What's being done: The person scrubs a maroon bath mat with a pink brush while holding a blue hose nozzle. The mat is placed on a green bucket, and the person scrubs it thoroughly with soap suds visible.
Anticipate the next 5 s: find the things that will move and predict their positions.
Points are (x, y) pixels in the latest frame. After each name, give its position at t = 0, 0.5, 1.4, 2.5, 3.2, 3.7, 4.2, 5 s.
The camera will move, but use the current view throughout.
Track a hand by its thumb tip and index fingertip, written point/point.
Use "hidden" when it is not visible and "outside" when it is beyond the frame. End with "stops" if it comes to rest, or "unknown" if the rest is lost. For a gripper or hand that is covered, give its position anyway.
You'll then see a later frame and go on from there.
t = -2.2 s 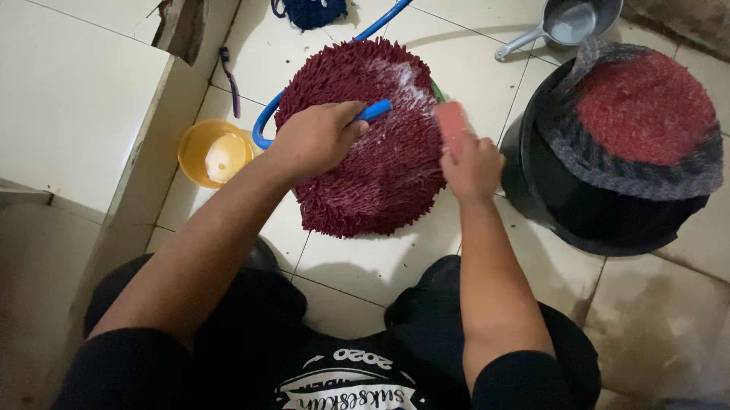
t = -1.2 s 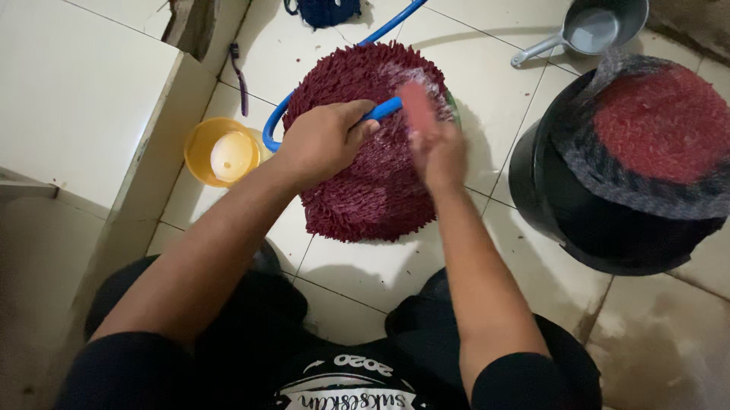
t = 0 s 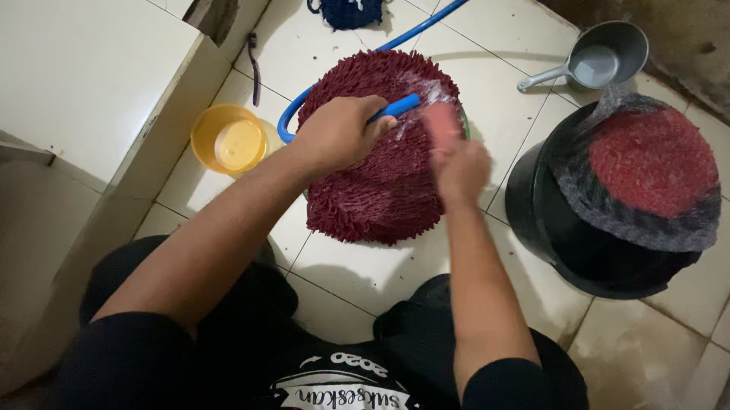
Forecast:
pink scrub brush: (444, 128) (369, 163) (376, 153) (433, 113) (456, 129) (417, 169) (380, 189) (414, 184)
blue hose: (399, 107) (406, 112) (399, 107) (398, 105) (397, 113) (398, 130) (397, 153) (399, 165)
left hand: (397, 120)/(380, 123) (400, 129)/(386, 128) (380, 123)/(378, 109) (378, 125)/(370, 119) (374, 130)/(369, 122) (373, 147)/(370, 132) (373, 169)/(368, 153) (374, 180)/(372, 161)
right hand: (439, 150)/(453, 139) (364, 169)/(374, 164) (381, 176)/(382, 157) (426, 134)/(441, 120) (450, 154)/(464, 144) (416, 198)/(433, 199) (389, 216)/(394, 199) (413, 213)/(426, 197)

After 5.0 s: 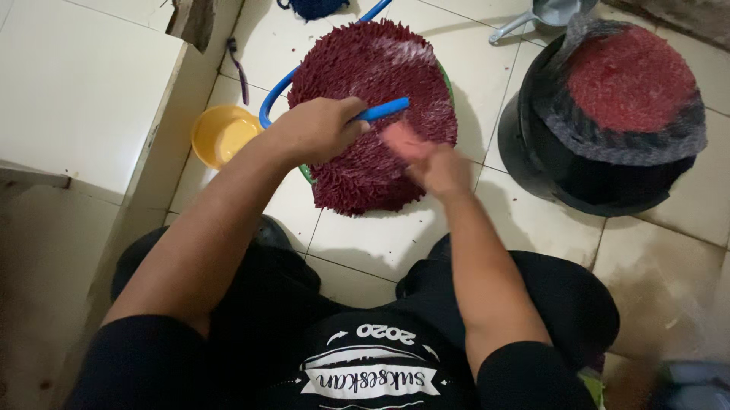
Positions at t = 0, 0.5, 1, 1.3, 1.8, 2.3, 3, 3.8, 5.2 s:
pink scrub brush: (406, 142) (387, 141) (441, 121) (344, 171) (432, 126) (405, 161) (421, 140) (416, 133) (386, 132)
blue hose: (386, 109) (387, 110) (383, 106) (384, 107) (372, 102) (368, 122) (361, 128) (348, 129) (359, 104)
left hand: (365, 126)/(360, 113) (366, 126)/(365, 105) (364, 122)/(355, 117) (367, 123)/(364, 106) (354, 118)/(346, 114) (348, 135)/(350, 119) (342, 140)/(344, 129) (326, 139)/(335, 126) (338, 119)/(344, 98)
right hand: (411, 170)/(420, 153) (390, 161)/(400, 150) (433, 140)/(454, 128) (351, 188)/(358, 161) (423, 150)/(440, 143) (412, 190)/(431, 165) (419, 164)/(435, 157) (412, 157)/(430, 149) (391, 155)/(403, 156)

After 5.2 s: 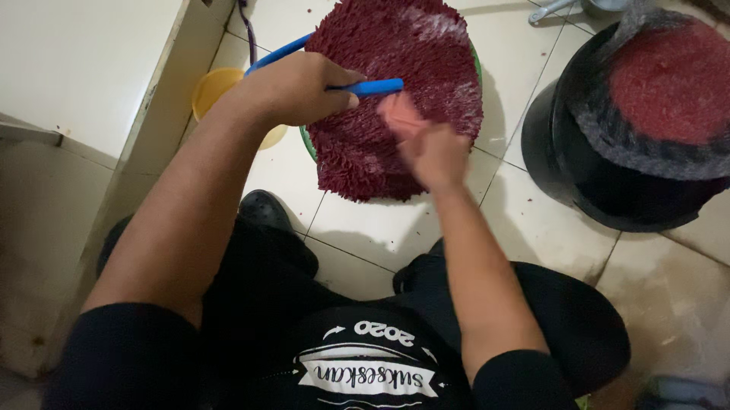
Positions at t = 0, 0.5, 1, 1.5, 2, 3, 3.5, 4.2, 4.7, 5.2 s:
pink scrub brush: (403, 117) (394, 113) (464, 104) (363, 131) (429, 99) (382, 115) (456, 98) (357, 133) (398, 102) (434, 86)
blue hose: (376, 88) (382, 85) (381, 85) (382, 83) (382, 79) (385, 65) stops
left hand: (351, 103)/(360, 78) (359, 99)/(366, 73) (356, 100)/(361, 77) (356, 99)/(361, 77) (358, 93)/(362, 67) (362, 85)/(369, 59) (358, 82)/(363, 55) stops
right hand: (405, 144)/(418, 145) (395, 138)/(410, 130) (452, 126)/(472, 124) (374, 154)/(387, 131) (424, 123)/(445, 112) (384, 139)/(415, 132) (444, 119)/(466, 120) (368, 161)/(378, 127) (402, 131)/(415, 123) (429, 115)/(451, 104)

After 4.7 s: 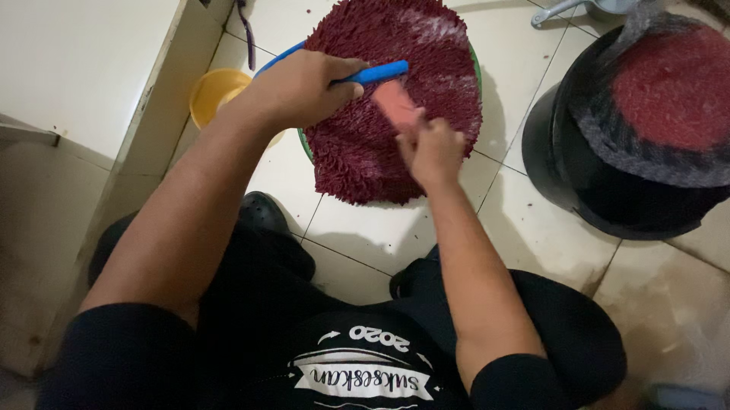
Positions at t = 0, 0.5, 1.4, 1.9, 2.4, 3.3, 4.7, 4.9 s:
pink scrub brush: (397, 106) (434, 90) (404, 97) (413, 104) (491, 106) (452, 124) (425, 157) (459, 145)
blue hose: (381, 73) (383, 70) (384, 71) (382, 70) (400, 85) (421, 126) (416, 140) (416, 141)
left hand: (359, 89)/(362, 59) (355, 89)/(360, 61) (362, 90)/(366, 59) (358, 89)/(363, 60) (383, 102)/(384, 71) (397, 139)/(402, 120) (394, 151)/(403, 129) (394, 150)/(403, 134)
right hand: (401, 136)/(414, 127) (428, 119)/(450, 109) (405, 128)/(416, 124) (416, 138)/(431, 130) (477, 127)/(502, 115) (441, 158)/(458, 145) (422, 188)/(438, 172) (446, 170)/(466, 158)

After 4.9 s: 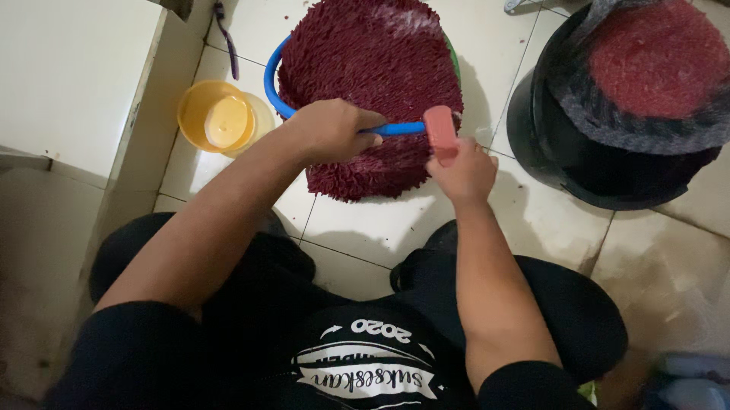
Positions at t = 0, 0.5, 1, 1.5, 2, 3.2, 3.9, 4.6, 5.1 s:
pink scrub brush: (441, 132) (383, 160) (410, 139) (455, 152) (391, 159) (391, 135) (441, 135) (421, 152) (383, 152)
blue hose: (397, 130) (389, 135) (383, 135) (378, 135) (375, 136) (371, 141) (361, 145) (340, 148) (342, 151)
left hand: (376, 141)/(384, 125) (367, 146)/(377, 127) (362, 147)/(373, 127) (354, 145)/(364, 132) (352, 146)/(363, 130) (346, 150)/(360, 135) (339, 154)/(353, 137) (318, 154)/(309, 141) (321, 162)/(309, 147)
right hand: (431, 158)/(450, 145) (392, 189)/(400, 156) (426, 162)/(420, 141) (478, 164)/(470, 139) (413, 178)/(412, 151) (387, 171)/(415, 147) (424, 171)/(449, 151) (421, 187)/(440, 157) (379, 185)/(396, 162)

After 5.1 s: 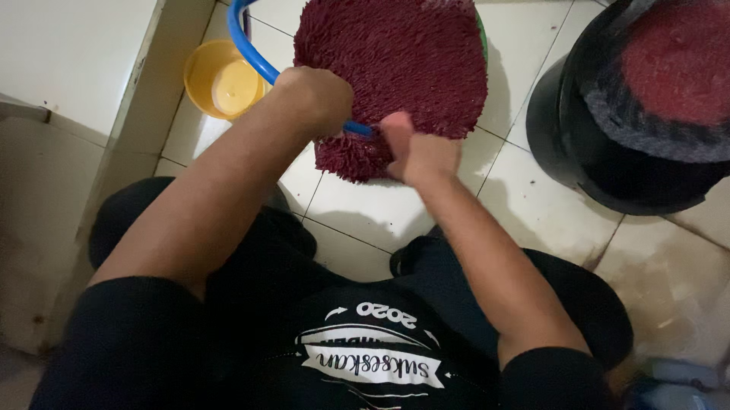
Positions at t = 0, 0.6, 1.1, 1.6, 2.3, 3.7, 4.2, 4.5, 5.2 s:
pink scrub brush: (398, 134) (384, 131) (378, 145) (386, 138) (389, 156) (395, 117) (461, 94) (394, 113) (428, 71)
blue hose: (358, 129) (355, 125) (364, 127) (363, 126) (365, 127) (382, 99) (392, 70) (400, 63) (393, 20)
left hand: (335, 138)/(323, 122) (328, 124)/(324, 111) (340, 132)/(334, 116) (342, 136)/(332, 117) (342, 134)/(337, 119) (364, 111)/(361, 100) (373, 82)/(378, 53) (368, 75)/(356, 64) (366, 35)/(348, 33)
right hand: (391, 168)/(411, 146) (395, 162)/(406, 123) (400, 171)/(400, 138) (409, 163)/(403, 128) (412, 174)/(401, 139) (395, 146)/(406, 133) (449, 118)/(469, 115) (395, 141)/(424, 129) (439, 101)/(447, 87)

